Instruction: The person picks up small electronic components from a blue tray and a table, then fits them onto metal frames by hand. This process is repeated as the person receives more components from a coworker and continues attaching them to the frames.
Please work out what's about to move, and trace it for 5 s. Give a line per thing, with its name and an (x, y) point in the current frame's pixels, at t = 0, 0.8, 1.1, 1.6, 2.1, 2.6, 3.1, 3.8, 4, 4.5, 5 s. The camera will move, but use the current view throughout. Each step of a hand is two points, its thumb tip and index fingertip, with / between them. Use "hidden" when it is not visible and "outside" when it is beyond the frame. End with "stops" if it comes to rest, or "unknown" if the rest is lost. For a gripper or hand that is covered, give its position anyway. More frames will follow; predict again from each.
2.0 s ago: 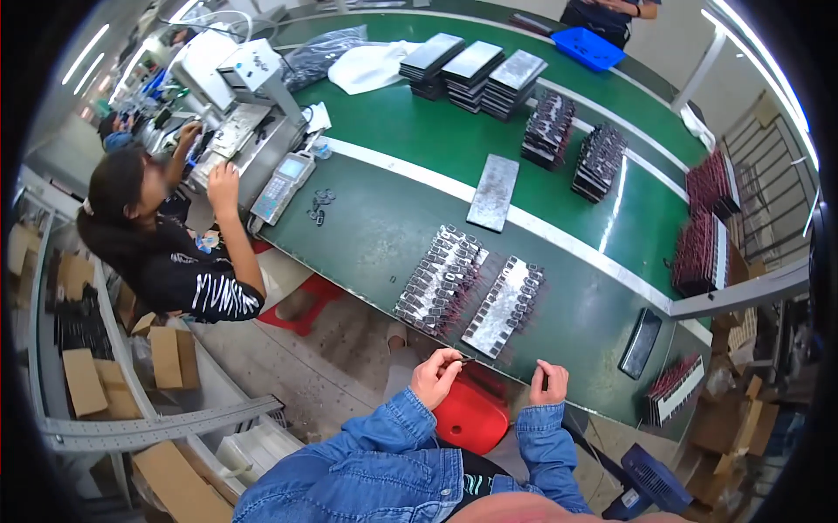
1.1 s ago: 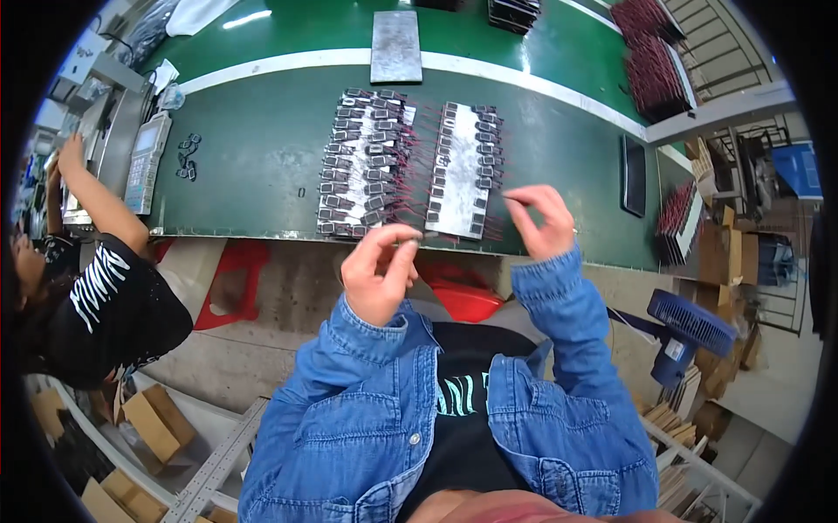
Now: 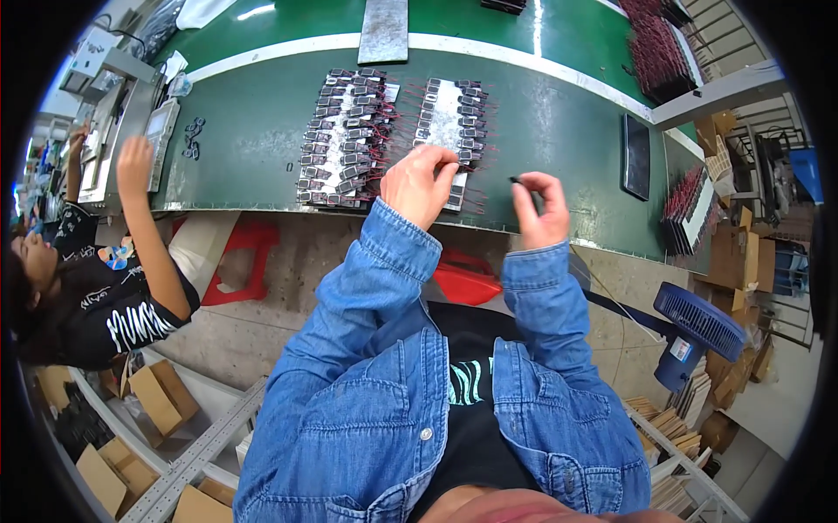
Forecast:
small black component with red wires: (515, 180) (544, 178) (546, 182) (540, 182) (540, 181) (549, 192) (447, 232) (443, 228) (444, 230) (447, 239) (435, 205)
pile of black plastic housings: (192, 139) (192, 139) (212, 130) (248, 116) (240, 123) (231, 133) stops
black plastic housing: hidden hidden hidden hidden hidden (240, 119) (441, 232) (439, 228) (439, 230) (443, 239) (429, 203)
left hand: (449, 168)/(449, 161) (235, 139)/(206, 126) (222, 123)/(196, 121) (241, 120)/(232, 105) (251, 125)/(253, 119) (243, 126)/(242, 111) (437, 243)/(444, 221) (437, 240)/(440, 215) (437, 244)/(441, 218) (443, 249)/(449, 226) (422, 212)/(427, 202)
right hand: (511, 193)/(519, 182) (549, 183)/(550, 176) (550, 187)/(551, 179) (545, 187)/(547, 178) (546, 184)/(549, 176) (552, 195)/(553, 185) (465, 231)/(460, 221) (457, 235)/(456, 228) (457, 231)/(458, 222) (453, 242)/(459, 226) (483, 193)/(481, 183)

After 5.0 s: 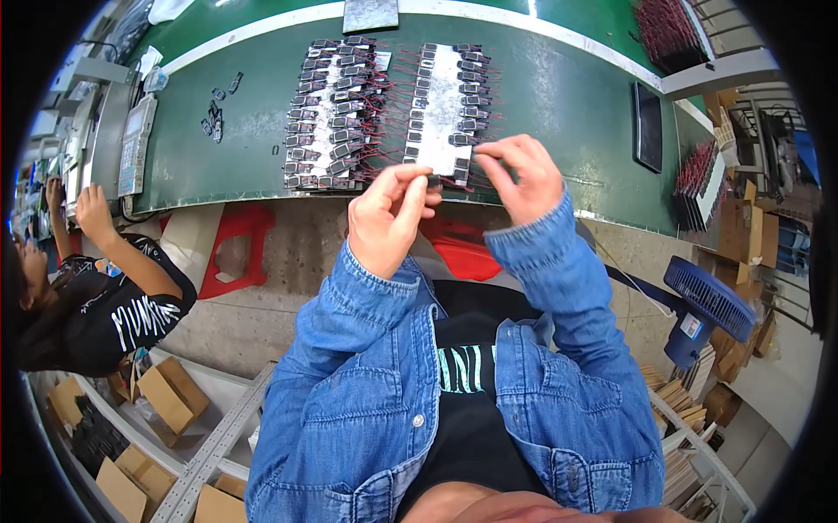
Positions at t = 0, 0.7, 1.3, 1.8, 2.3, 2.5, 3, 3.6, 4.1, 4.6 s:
small black component with red wires: (441, 179) (472, 155) (465, 155) stops
black plastic housing: (435, 178) (465, 153) (458, 155) stops
small black component with red wires: (462, 163) (526, 152) (550, 162) (555, 155) (442, 206) (454, 199) (450, 200) (459, 212) hidden hidden
black plastic housing: hidden hidden hidden hidden (436, 206) (447, 201) (445, 200) (454, 212) hidden hidden
left hand: (428, 188)/(433, 176) (448, 151)/(448, 144) (420, 170)/(423, 153) (227, 130)/(218, 135) (428, 214)/(430, 195) (443, 214)/(446, 192) (443, 213)/(444, 189) (450, 225)/(456, 200) (451, 202)/(457, 179) (442, 212)/(450, 198)
right hand: (493, 165)/(491, 154) (530, 160)/(536, 155) (555, 165)/(557, 158) (564, 159)/(563, 151) (454, 222)/(449, 211) (468, 212)/(464, 201) (468, 204)/(466, 197) (468, 210)/(466, 201) (490, 195)/(495, 175) (477, 175)/(479, 167)

